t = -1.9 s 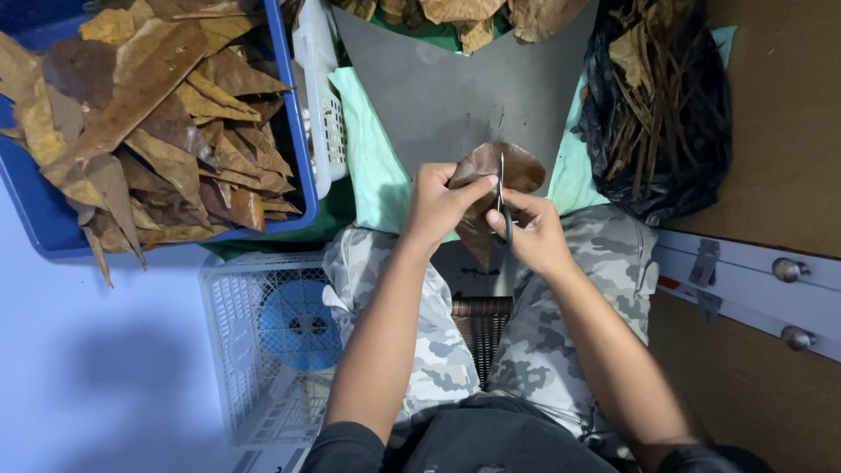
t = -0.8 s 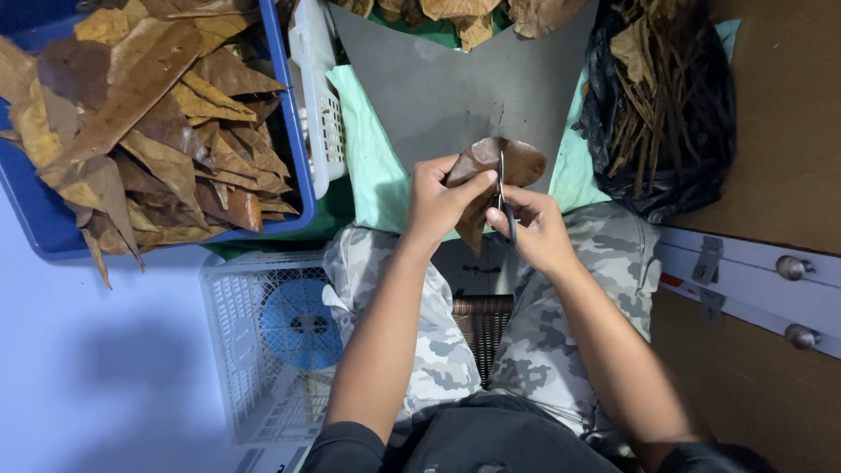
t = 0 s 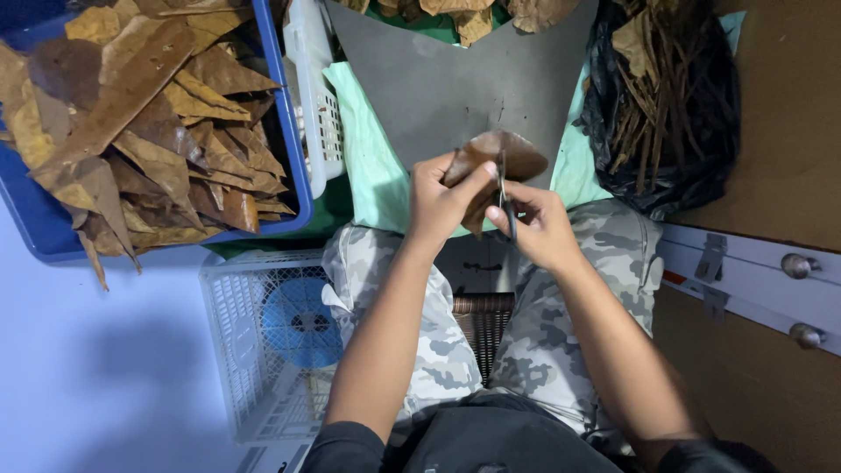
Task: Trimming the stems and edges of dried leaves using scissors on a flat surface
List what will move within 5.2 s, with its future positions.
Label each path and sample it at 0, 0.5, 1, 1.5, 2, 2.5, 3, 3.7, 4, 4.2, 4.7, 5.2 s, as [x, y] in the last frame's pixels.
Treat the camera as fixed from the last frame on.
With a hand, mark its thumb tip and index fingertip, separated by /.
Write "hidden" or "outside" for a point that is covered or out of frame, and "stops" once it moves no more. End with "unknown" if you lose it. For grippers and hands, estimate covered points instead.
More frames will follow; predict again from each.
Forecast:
black-handled scissors: [505, 196] [503, 205] [515, 198] [513, 193] [512, 190] [512, 189] [510, 186] [522, 159] [502, 141] [485, 166] [486, 169] [486, 161]
dried brown leaf with stem: [490, 164] [488, 164] [494, 169] [493, 166] [493, 164] [492, 163] [491, 163] [467, 162] [464, 156] [462, 160] [465, 164] [466, 172]
left hand: [488, 171]/[476, 189] [490, 166]/[480, 186] [506, 172]/[478, 201] [504, 171]/[472, 201] [499, 165]/[487, 192] [501, 168]/[484, 192] [499, 169]/[477, 196] [460, 148]/[465, 127] [457, 142]/[460, 134] [455, 145]/[454, 157] [463, 142]/[462, 162] [471, 147]/[463, 173]
right hand: [487, 207]/[486, 184] [486, 218]/[484, 192] [494, 205]/[492, 194] [493, 196]/[490, 188] [495, 197]/[490, 189] [491, 198]/[489, 195] [489, 197]/[492, 197] [494, 172]/[499, 161] [472, 152]/[483, 140] [469, 165]/[473, 172] [477, 180]/[484, 191] [473, 171]/[482, 182]

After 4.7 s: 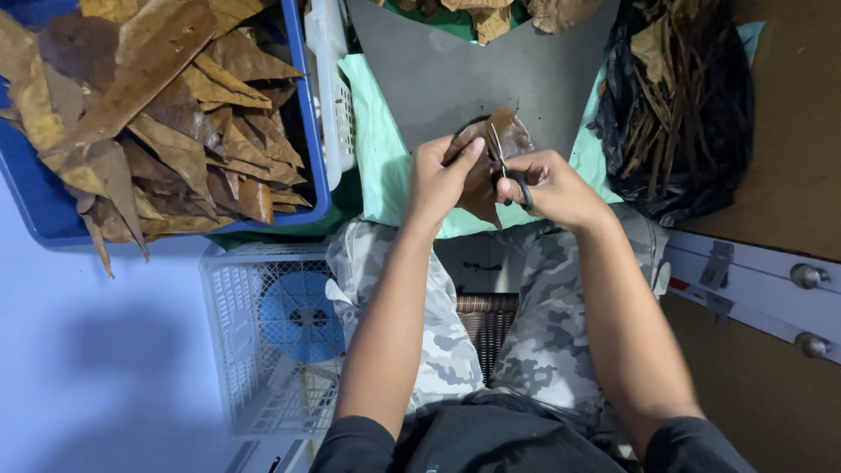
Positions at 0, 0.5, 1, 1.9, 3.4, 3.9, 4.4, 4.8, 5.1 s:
black-handled scissors: [505, 168] [505, 161] [503, 159] [507, 141] [493, 112] stops
dried brown leaf with stem: [481, 163] [482, 171] [481, 172] [472, 181] [466, 204] [465, 208] [470, 230] [463, 200] [447, 154]
brown stemless leaf half: hidden hidden hidden [514, 112] [513, 117] [571, 42] [97, 60] [175, 63] [175, 63]
left hand: [480, 140]/[478, 160] [488, 146]/[478, 172] [486, 146]/[476, 170] [470, 143]/[468, 148] [460, 149]/[457, 115] [459, 153]/[470, 128] [473, 132]/[480, 133] [459, 134]/[475, 120] [447, 137]/[447, 114]
right hand: [492, 179]/[498, 190] [489, 170]/[496, 182] [487, 169]/[496, 184] [499, 163]/[516, 145] [517, 167]/[521, 136] [563, 52]/[563, 11] [159, 109]/[127, 61] [419, 129]/[400, 100] [436, 213]/[441, 165]

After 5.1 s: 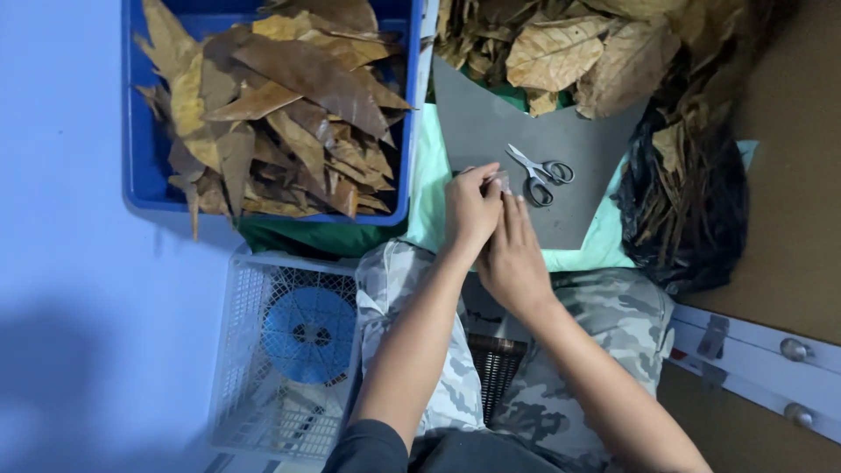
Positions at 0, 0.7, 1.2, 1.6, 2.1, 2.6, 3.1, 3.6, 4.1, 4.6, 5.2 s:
black-handled scissors: [537, 173] [537, 173] [537, 173] [548, 165] [545, 185] [538, 222] [546, 216] [551, 222] [555, 214] [540, 206] [542, 233]
dried brown leaf with stem: [495, 197] [520, 212] [526, 198] [519, 201] [519, 223] [518, 242] [520, 228] [518, 229] [519, 216] [523, 194] [529, 193]
left hand: [495, 183]/[498, 165] [500, 196]/[503, 166] [525, 217]/[516, 216] [510, 197]/[502, 197] [504, 215]/[499, 215] [507, 231]/[500, 230] [508, 219]/[503, 219] [508, 221]/[502, 222] [505, 208]/[502, 206] [512, 236]/[494, 226] [510, 239]/[500, 220]
right hand: [479, 245]/[493, 204] [542, 213]/[533, 188] [538, 208]/[542, 192] [560, 196]/[560, 156] [548, 212]/[567, 190] [548, 252]/[561, 226] [551, 241]/[567, 220] [548, 244]/[559, 220] [555, 236]/[573, 231] [543, 231]/[556, 226] [547, 241]/[549, 235]

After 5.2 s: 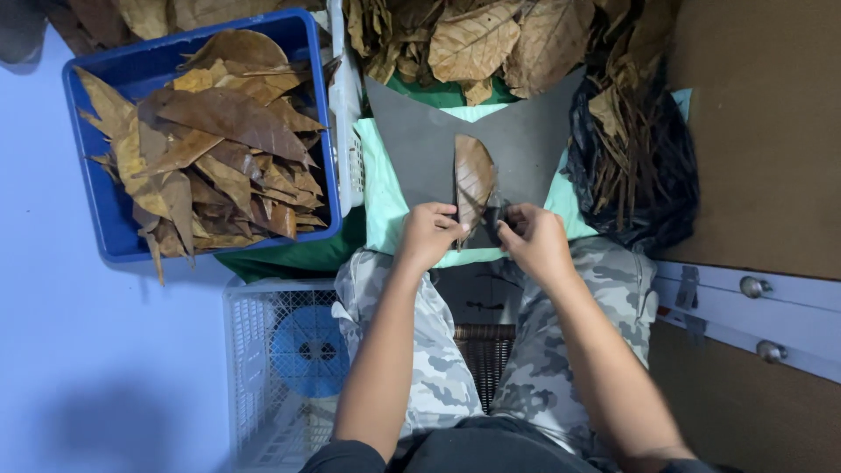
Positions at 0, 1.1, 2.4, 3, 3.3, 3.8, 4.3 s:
black-handled scissors: [497, 215] [496, 242] [504, 212] [506, 240] [492, 246] stops
dried brown leaf with stem: [473, 180] [471, 184] [490, 156] [478, 163] stops
left hand: [462, 228]/[453, 210] [479, 251]/[471, 257] [479, 217]/[471, 214] [477, 222]/[476, 216] stops
right hand: [498, 223]/[503, 217] [499, 258]/[498, 257] [503, 224]/[497, 238] [495, 245]/[495, 265] [484, 256]/[487, 276] [481, 255]/[488, 276] [479, 249]/[487, 274]

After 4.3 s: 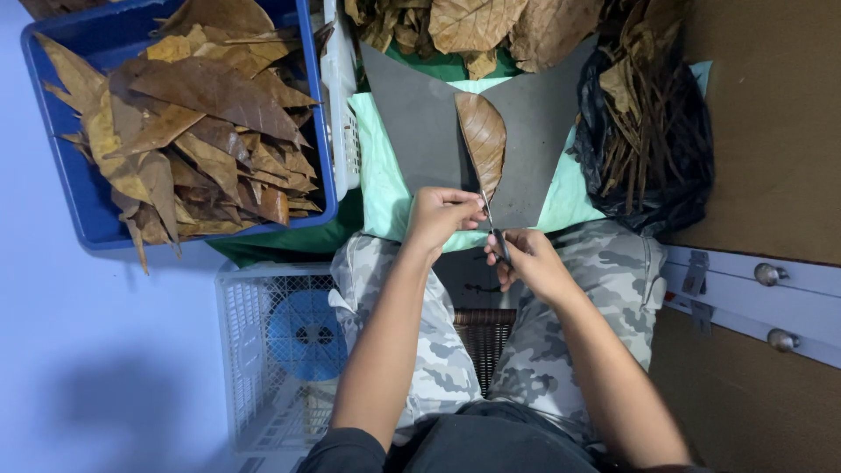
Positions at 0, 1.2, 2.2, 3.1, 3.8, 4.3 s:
dried brown leaf with stem: [482, 139] [483, 136] [493, 142] [486, 142] [481, 148] [496, 154]
right hand: [483, 235]/[490, 261] [482, 230]/[485, 256] [483, 222]/[486, 249] [484, 224]/[489, 249] [481, 229]/[484, 252] [483, 216]/[488, 244]

